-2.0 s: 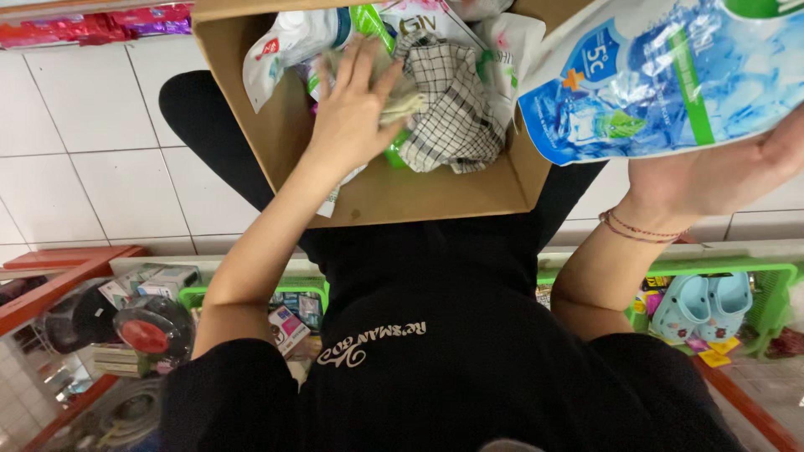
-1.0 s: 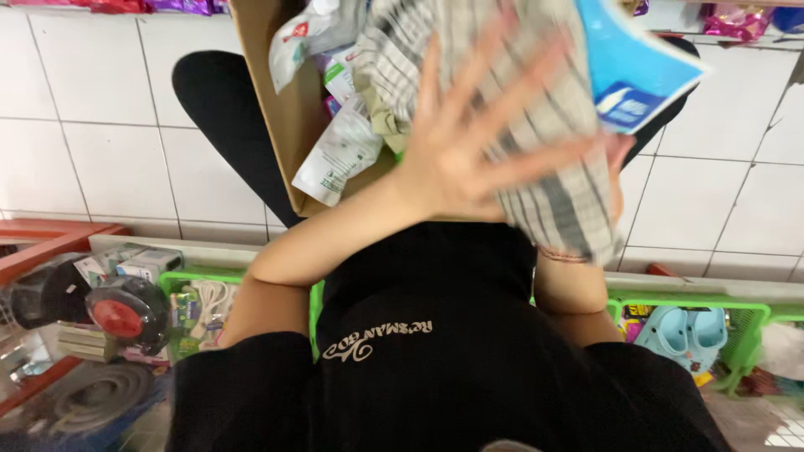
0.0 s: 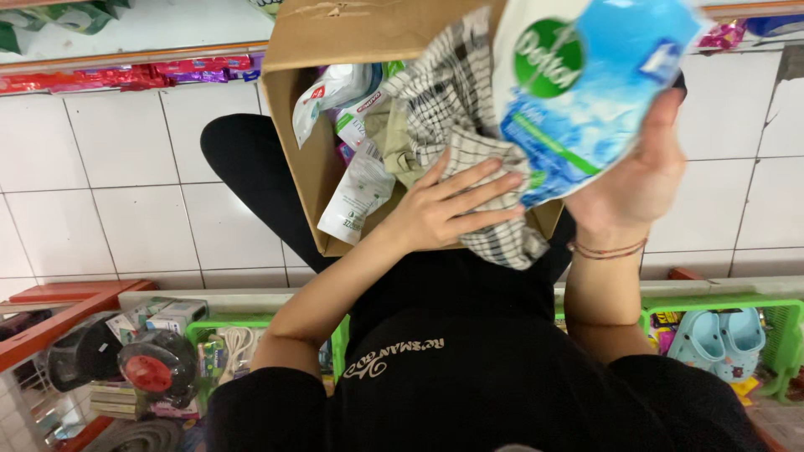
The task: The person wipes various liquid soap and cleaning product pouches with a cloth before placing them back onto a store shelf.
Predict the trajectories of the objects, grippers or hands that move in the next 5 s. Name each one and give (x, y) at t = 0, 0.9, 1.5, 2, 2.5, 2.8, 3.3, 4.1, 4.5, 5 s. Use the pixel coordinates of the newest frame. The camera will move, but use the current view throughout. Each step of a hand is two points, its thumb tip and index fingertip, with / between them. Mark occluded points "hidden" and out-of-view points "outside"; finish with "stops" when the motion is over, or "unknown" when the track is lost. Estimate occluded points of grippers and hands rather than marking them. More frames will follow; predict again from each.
blue and white Dettol pouch: (580, 85) (587, 94) (550, 110) (605, 91) (624, 92) (661, 109) (617, 106) outside outside outside
checkered cloth: (465, 138) (477, 174) (489, 137) (502, 147) (521, 120) (480, 140) (545, 162) stops
left hand: (479, 210)/(516, 205) (485, 214)/(493, 184) (533, 170)/(562, 171) (555, 211)/(590, 204) (557, 143)/(571, 100) (491, 163)/(533, 146) (564, 219)/(543, 112) outside outside outside
right hand: (685, 97)/(622, 54) (649, 116)/(627, 44) (576, 146)/(523, 122) (686, 125)/(633, 76) (648, 141)/(616, 87) (777, 134)/(722, 79) (705, 190)/(656, 95) (628, 31)/outside outside outside

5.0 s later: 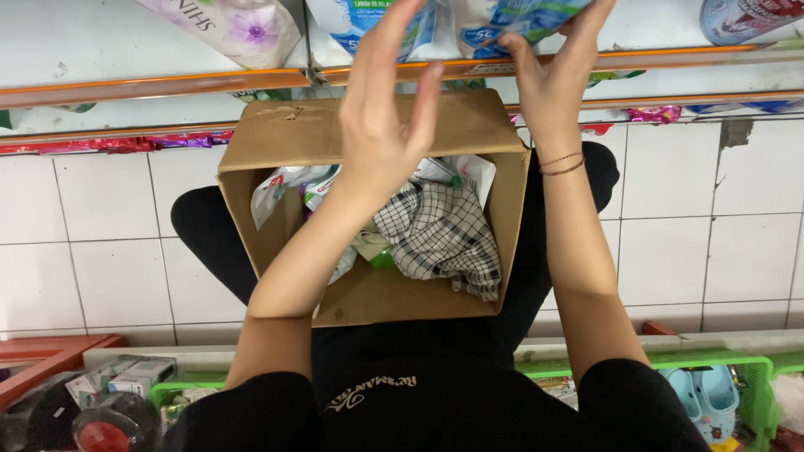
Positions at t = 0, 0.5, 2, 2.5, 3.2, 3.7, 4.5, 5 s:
blue and white Dettol pouch: (515, 20) hidden hidden hidden (536, 26) stops
white and pink Giv pouch: (433, 171) (433, 171) (373, 204) (318, 225) (223, 118) (90, 80) (75, 27) hidden
left hand: (431, 63)/(412, 12) (424, 195)/(427, 183) (424, 241)/(421, 232) (289, 195)/(283, 165) (239, 153)/(134, 98) (126, 103)/(51, 80) (112, 65)/(32, 15) (198, 187)/(165, 164)
right hand: (505, 38)/outside (529, 100)/(577, 67) (424, 232)/(420, 200) (358, 248)/(360, 205) (274, 133)/(296, 70) (175, 88)/(174, 39) (162, 103)/(133, 38) (294, 148)/(282, 110)

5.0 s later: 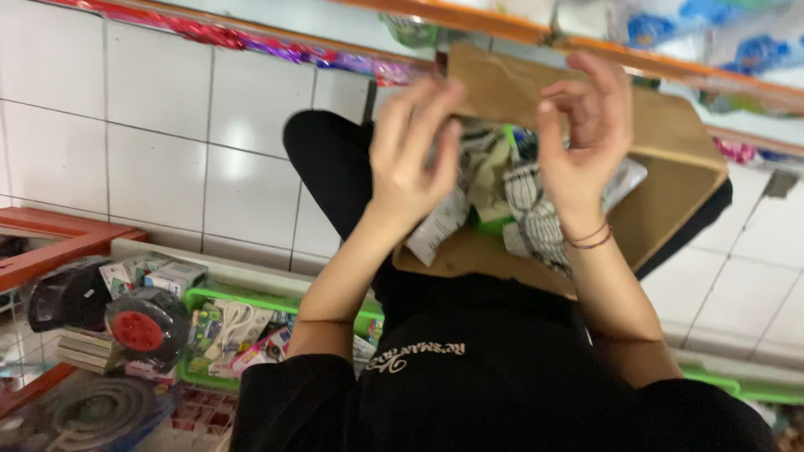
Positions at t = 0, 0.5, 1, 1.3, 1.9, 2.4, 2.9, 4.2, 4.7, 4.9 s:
pale olive cloth: (486, 169) (503, 169) (510, 184) (505, 179) (496, 169) (489, 162) (573, 177) (650, 245) (582, 196) (601, 190)
green and white Nuvo pouch: (501, 124) (501, 124) (517, 132) (552, 184) (643, 191) (641, 195) (637, 197) (702, 196) (690, 208) (663, 204)
left hand: (453, 123)/(455, 91) (498, 183)/(504, 153) (489, 158)/(492, 154) (557, 207)/(566, 202) (533, 173)/(510, 174) (500, 165)/(473, 144) (570, 198)/(556, 173) (632, 276)/(657, 274) (570, 235)/(572, 182) (594, 246)/(595, 190)
right hand: (549, 105)/(579, 64) (645, 176)/(666, 163) (623, 189)/(638, 176) (586, 220)/(625, 164) (704, 211)/(691, 176) (707, 219)/(694, 184) (701, 216)/(677, 180) outside/(771, 170) outside outside/(772, 172)

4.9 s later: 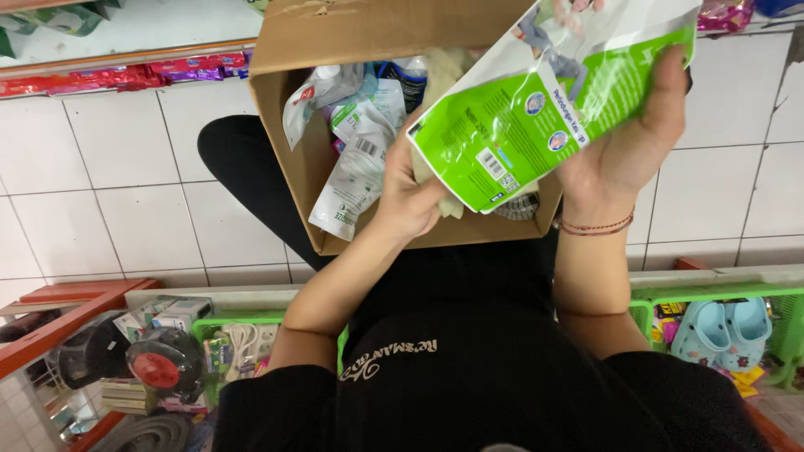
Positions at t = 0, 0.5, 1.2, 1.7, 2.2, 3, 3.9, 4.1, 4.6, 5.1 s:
checkered cloth: (515, 205) (515, 205) (515, 205) (515, 205) (515, 205) (518, 147) (603, 127) (580, 151) (548, 178) (511, 217)
pale olive cloth: (440, 107) (486, 190) (467, 44) (550, 107) (521, 161) (414, 118) stops
green and white Nuvo pouch: (553, 100) (567, 97) (515, 132) (571, 107) (592, 105) (673, 124) (648, 95) (640, 85) (600, 82) (642, 98)
left hand: (461, 174)/(447, 109) (478, 233)/(489, 222) (499, 84)/(493, 25) (549, 164)/(549, 116) (503, 193)/(518, 184) (486, 167)/(516, 140) (575, 161)/(608, 118) (547, 192)/(580, 173) (521, 190)/(564, 185) (502, 212)/(484, 148)
right hand: (686, 53)/(637, 13) (619, 78)/(577, 55) (553, 132)/(499, 91) (633, 115)/(575, 73) (725, 98)/(677, 54) (794, 123)/(747, 84) (653, 108)/(604, 54) (712, 93)/(671, 21) (708, 91)/(670, 19) (708, 124)/(701, 64)

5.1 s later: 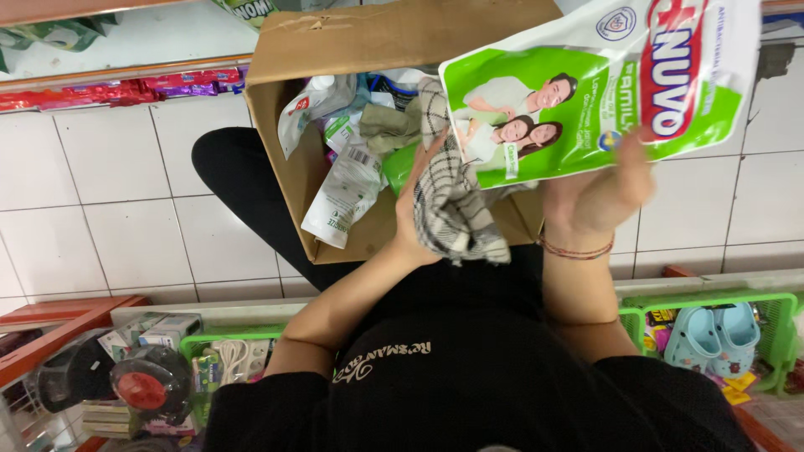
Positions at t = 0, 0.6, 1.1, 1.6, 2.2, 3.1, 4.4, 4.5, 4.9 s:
checkered cloth: (452, 195) (433, 184) (452, 164) (481, 123) (493, 132) (455, 173) (464, 173) stops
green and white Nuvo pouch: (597, 98) (568, 114) (548, 99) (526, 135) (535, 125) (592, 90) (306, 144) (270, 136) (86, 68)
left hand: (476, 212)/(455, 149) (460, 218)/(454, 186) (490, 224)/(506, 224) (492, 171)/(494, 97) (504, 166)/(516, 112) (470, 200)/(488, 184) (200, 123)/(270, 123) (143, 127)/(215, 104) (121, 160)/(59, 111)
right hand: (657, 120)/(648, 65) (593, 113)/(570, 85) (616, 111)/(557, 81) (519, 158)/(494, 114) (561, 131)/(509, 101) (693, 89)/(648, 37) (344, 206)/(332, 170) (321, 207)/(310, 173) (158, 161)/(134, 113)

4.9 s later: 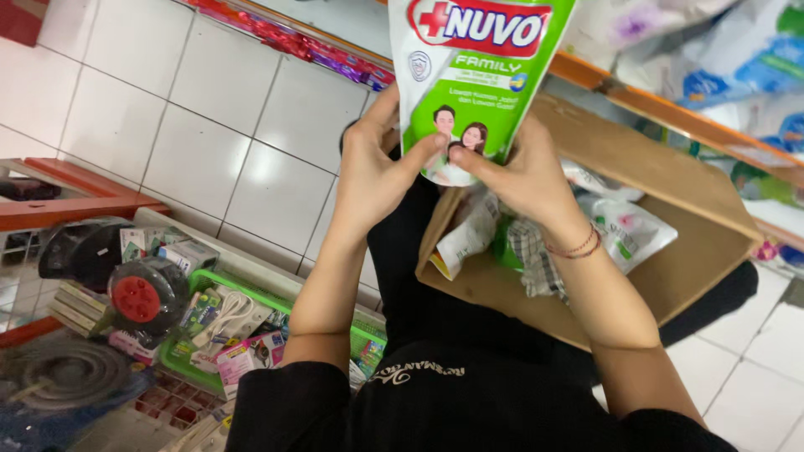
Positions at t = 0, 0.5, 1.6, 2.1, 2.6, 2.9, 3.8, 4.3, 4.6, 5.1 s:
checkered cloth: (538, 257) (538, 257) (538, 257) (538, 257) (538, 257) (538, 257) (538, 257) (580, 304) (558, 266) (558, 266)
pale olive cloth: (518, 194) (518, 194) (518, 194) (518, 194) (518, 194) (518, 194) (518, 194) (518, 194) (555, 208) (550, 210)
green and white Nuvo pouch: (477, 69) outside outside hidden hidden hidden hidden hidden hidden hidden
white Shinzu'i pouch with orange flowers: (632, 197) (632, 197) (632, 197) (632, 197) (632, 197) (630, 203) (733, 273) (754, 294) (764, 302) (759, 298)
green plastic bottle: (506, 244) (506, 244) (506, 244) (506, 244) (506, 244) (506, 244) (533, 246) (548, 248) (513, 261) (513, 261)
left hand: (439, 140)/(423, 80) outside outside (464, 168)/(465, 158) (570, 214)/(572, 192) (582, 191)/(583, 183) (671, 275)/(690, 264) (574, 286)/(580, 274) (548, 204)/(548, 200) (534, 205)/(533, 196)
right hand: (455, 155)/(466, 112) outside (395, 29)/outside (566, 143)/(567, 123) (685, 252)/(688, 235) (669, 268)/(670, 251) (724, 292)/(724, 271) outside/(799, 301) outside outside/(803, 307)

